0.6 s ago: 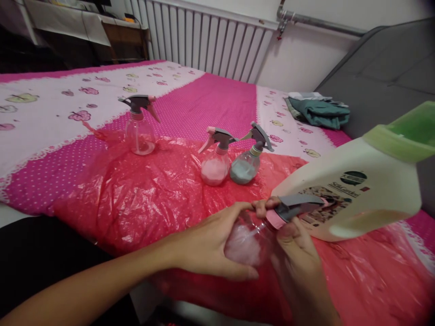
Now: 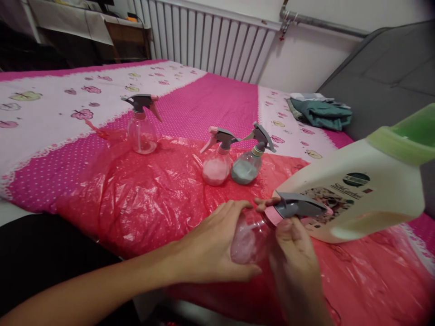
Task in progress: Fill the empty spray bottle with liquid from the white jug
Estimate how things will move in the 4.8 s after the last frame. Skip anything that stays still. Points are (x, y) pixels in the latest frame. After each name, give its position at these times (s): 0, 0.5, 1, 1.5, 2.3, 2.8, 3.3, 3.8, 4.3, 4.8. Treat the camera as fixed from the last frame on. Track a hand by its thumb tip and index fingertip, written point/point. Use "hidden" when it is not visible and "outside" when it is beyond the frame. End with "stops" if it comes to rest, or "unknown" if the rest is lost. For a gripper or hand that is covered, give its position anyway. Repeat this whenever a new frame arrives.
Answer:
spray bottle with pale pink liquid: (253, 237) (251, 238) (248, 236) (152, 154) (171, 154) (171, 150) stops
empty clear spray bottle: (142, 135) (142, 135) (142, 135) (142, 135) (142, 135) (141, 135) (98, 108) (213, 215) (237, 225) (244, 231)
gray and pink spray head: (141, 102) (141, 102) (141, 102) (141, 102) (141, 102) (141, 102) (71, 52) (215, 166) (251, 199) (244, 199)
left hand: (261, 274)/(256, 213) (258, 276)/(259, 211) (254, 266)/(255, 212) (163, 163)/(163, 129) (166, 165)/(161, 151) (155, 141)/(131, 117) (119, 116)/(96, 106) (213, 221)/(209, 182) (222, 212)/(227, 182) (256, 221)/(259, 181)
right hand: (279, 217)/(264, 203) (279, 218)/(263, 204) (269, 224)/(266, 207) (252, 230)/(252, 216) (273, 230)/(291, 213) unknown

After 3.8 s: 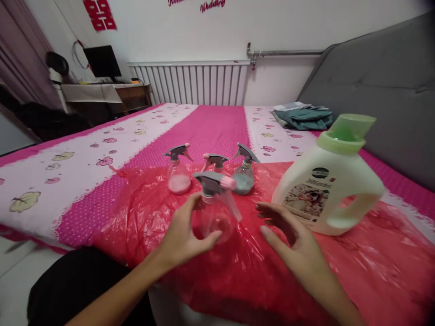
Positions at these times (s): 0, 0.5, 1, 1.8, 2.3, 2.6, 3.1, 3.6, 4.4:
empty clear spray bottle: (215, 220) (242, 230) (245, 231) (241, 233) (243, 232) (239, 233) (236, 231) (228, 232) (230, 228)
gray and pink spray head: (213, 184) (251, 206) (242, 207) (242, 211) (244, 209) (242, 211) (236, 208) (221, 220) (202, 212)
left hand: (220, 230)/(212, 197) (226, 221)/(227, 196) (250, 221)/(251, 189) (238, 216)/(247, 205) (240, 217)/(243, 203) (231, 220)/(239, 208) (233, 228)/(232, 207) (232, 226)/(224, 220) (222, 219)/(215, 210)
right hand: (261, 223)/(260, 207) (232, 228)/(236, 213) (225, 230)/(229, 212) (224, 233)/(229, 218) (223, 230)/(228, 216) (223, 232)/(230, 214) (223, 232)/(231, 210) (216, 239)/(224, 215) (214, 240)/(225, 213)

